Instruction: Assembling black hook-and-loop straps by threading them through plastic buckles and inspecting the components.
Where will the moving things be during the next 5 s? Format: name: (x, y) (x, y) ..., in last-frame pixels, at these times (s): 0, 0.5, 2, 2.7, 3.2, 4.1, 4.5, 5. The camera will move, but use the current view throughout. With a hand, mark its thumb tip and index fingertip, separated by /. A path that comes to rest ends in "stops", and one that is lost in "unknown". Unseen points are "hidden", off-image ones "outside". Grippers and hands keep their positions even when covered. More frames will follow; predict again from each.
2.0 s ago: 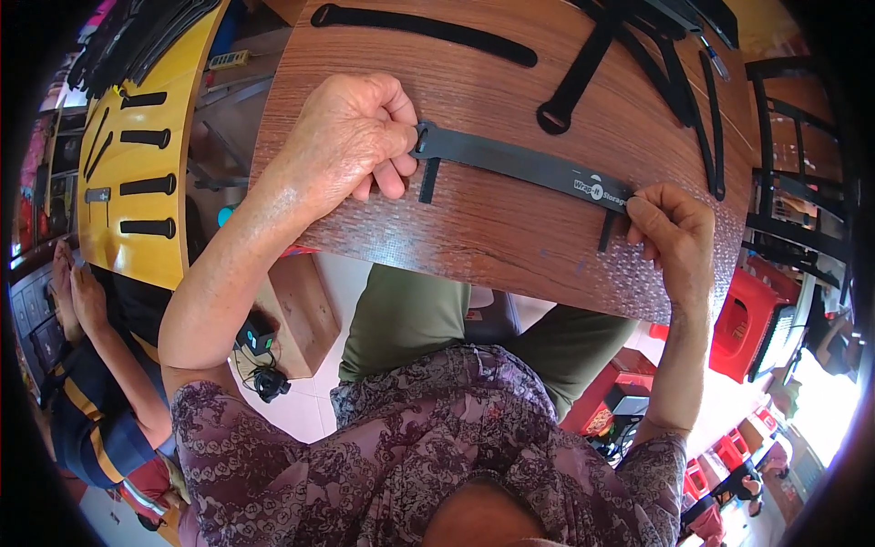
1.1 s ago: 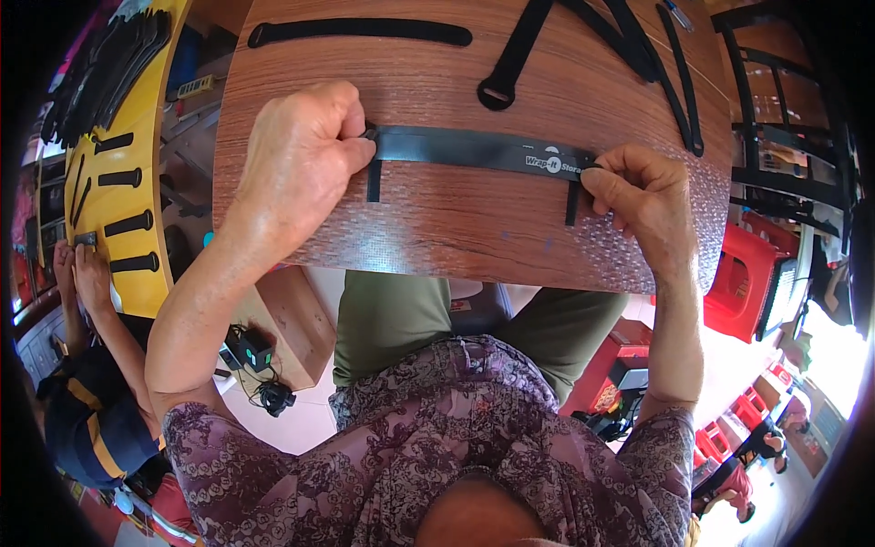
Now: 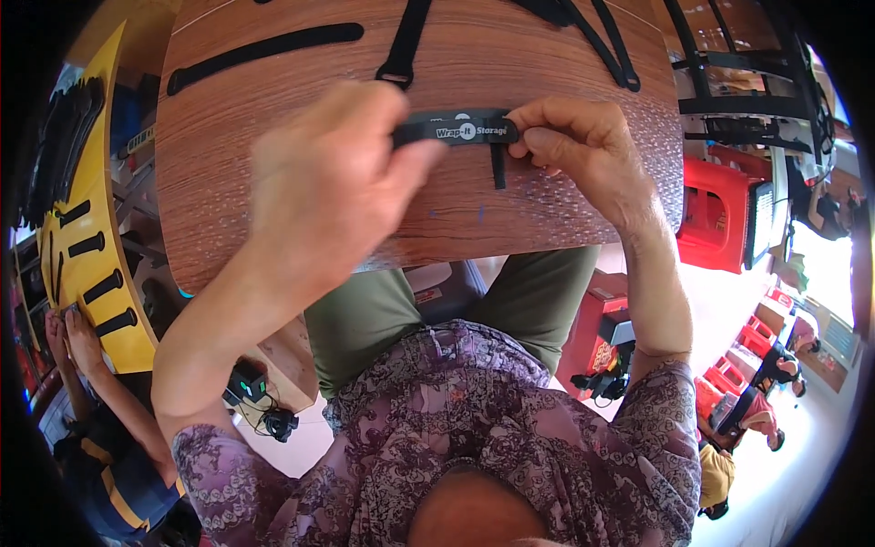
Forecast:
gray Wrap-It strap: (414, 131) (371, 136) (390, 120) (429, 43) (351, 157) (472, 48) (508, 84) (369, 141)
black hook-and-loop strap: (262, 48) (262, 48) (262, 48) (262, 48) (262, 48) (235, 119) (263, 57) (245, 69)
black hook-and-loop strap: hidden hidden (167, 144) (333, 89) hidden hidden hidden hidden
left hand: (417, 150)/(400, 120) (500, 136)/(488, 129) (78, 199)/(87, 216) (277, 103)/(287, 123) (414, 220)/(389, 218) (241, 122)/(223, 115) (258, 44)/(260, 35) (240, 162)/(249, 167)
right hand: (527, 134)/(514, 126) (527, 137)/(508, 126) (528, 114)/(524, 120) (458, 91)/(461, 107) (401, 192)/(386, 167) (585, 92)/(569, 72) (637, 128)/(618, 109) (520, 138)/(492, 122)

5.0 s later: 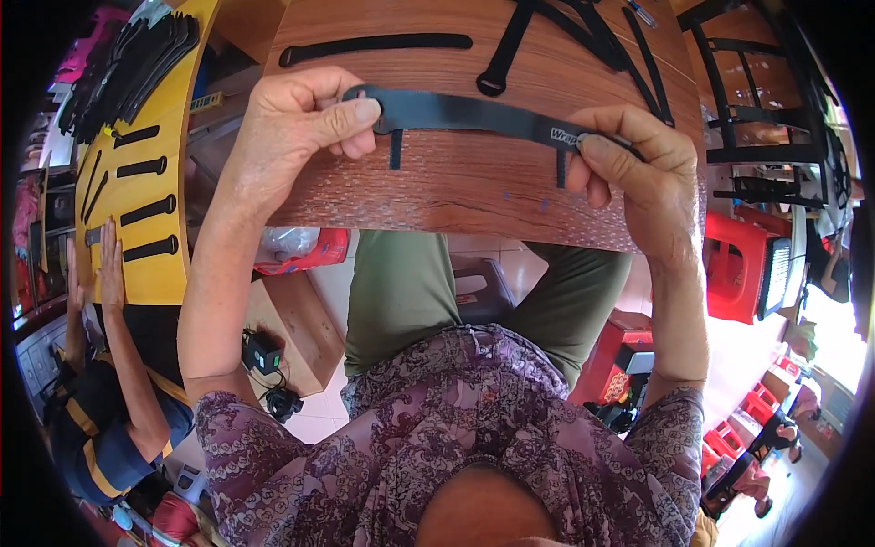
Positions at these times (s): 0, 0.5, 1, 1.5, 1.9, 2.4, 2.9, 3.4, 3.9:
gray Wrap-It strap: (485, 116) (519, 202) (540, 198) stops
gray Wrap-It strap: (477, 120) (477, 120) (477, 120) (481, 119) (479, 122) (474, 120) (451, 122) (432, 119) (543, 130)
left hand: (376, 104)/(373, 115) (438, 207)/(435, 207) (462, 202)/(449, 182) (377, 112)/(355, 127) (381, 119)/(354, 126) (377, 125)/(358, 125) (377, 112)/(370, 110) (396, 98)/(406, 74) (405, 80)/(411, 66)
right hand: (589, 139)/(570, 126) (597, 210)/(591, 216) (616, 188)/(617, 195) (569, 124)/(583, 124) (557, 121)/(577, 128) (527, 125)/(543, 126) (468, 118)/(485, 118) (450, 115)/(491, 114) (394, 127)/(436, 126)

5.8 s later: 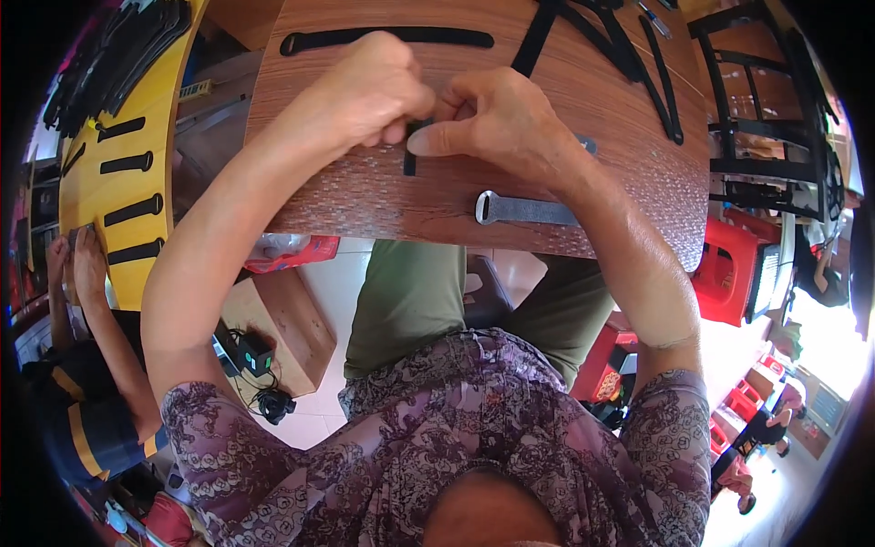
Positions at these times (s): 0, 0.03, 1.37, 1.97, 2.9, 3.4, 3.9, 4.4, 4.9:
gray Wrap-It strap: (421, 126) (422, 125) (451, 92) stops
left hand: (427, 107)/(410, 119) (435, 104)/(416, 116) (402, 119)/(398, 115) (409, 114)/(397, 112) (406, 122)/(388, 115) (399, 119)/(388, 115) (401, 112)/(395, 114) (402, 121)/(389, 122) (390, 158)/(386, 150)
right hand: (429, 135)/(446, 134) (426, 138)/(445, 132) (447, 107)/(450, 119) stops

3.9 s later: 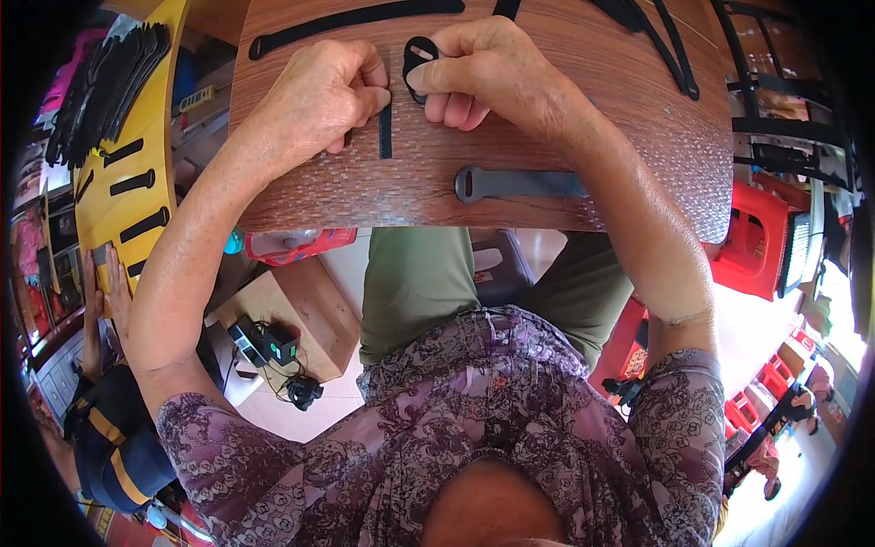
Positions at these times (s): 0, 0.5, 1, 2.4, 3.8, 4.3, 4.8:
short black hook-and-loop strip: (386, 130) (386, 131) (387, 141) (375, 124) (373, 120) (372, 120) (375, 114)
left hand: (376, 93)/(372, 96) (379, 102)/(367, 105) (368, 142)/(362, 135) (360, 99)/(355, 102) (364, 101)/(354, 103) (374, 98)/(356, 99) (369, 82)/(356, 69)

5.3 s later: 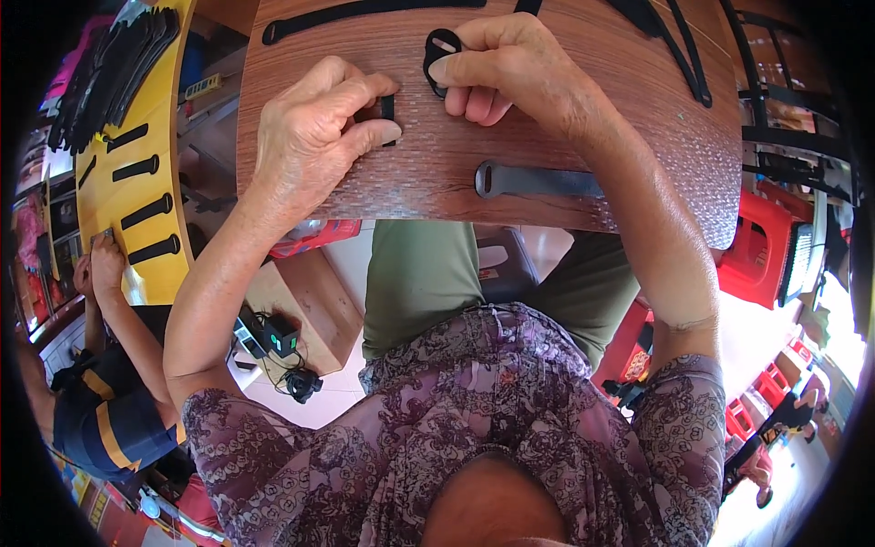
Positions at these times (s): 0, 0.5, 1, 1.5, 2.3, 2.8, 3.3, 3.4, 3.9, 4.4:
gray Wrap-It strap: (442, 57) (443, 59) (421, 88) (425, 91) (447, 91) (493, 91) (496, 90) (496, 89) (500, 82) (577, 46)
left hand: (392, 133)/(392, 93) (388, 153)/(389, 101) (402, 52)/(401, 62) (368, 89)/(371, 68) (391, 101)/(382, 69) (380, 99)/(378, 66) (380, 96)/(380, 71) (385, 96)/(384, 74) (391, 42)/(383, 51) outside
right hand: (443, 75)/(447, 89) (443, 74)/(451, 84) (450, 89)/(446, 93) (440, 82)/(440, 87) (462, 67)/(454, 74) (644, 38)/(632, 45) (604, 106)/(614, 103) (606, 105)/(613, 104) (610, 107)/(612, 106) (589, 125)/(613, 106)

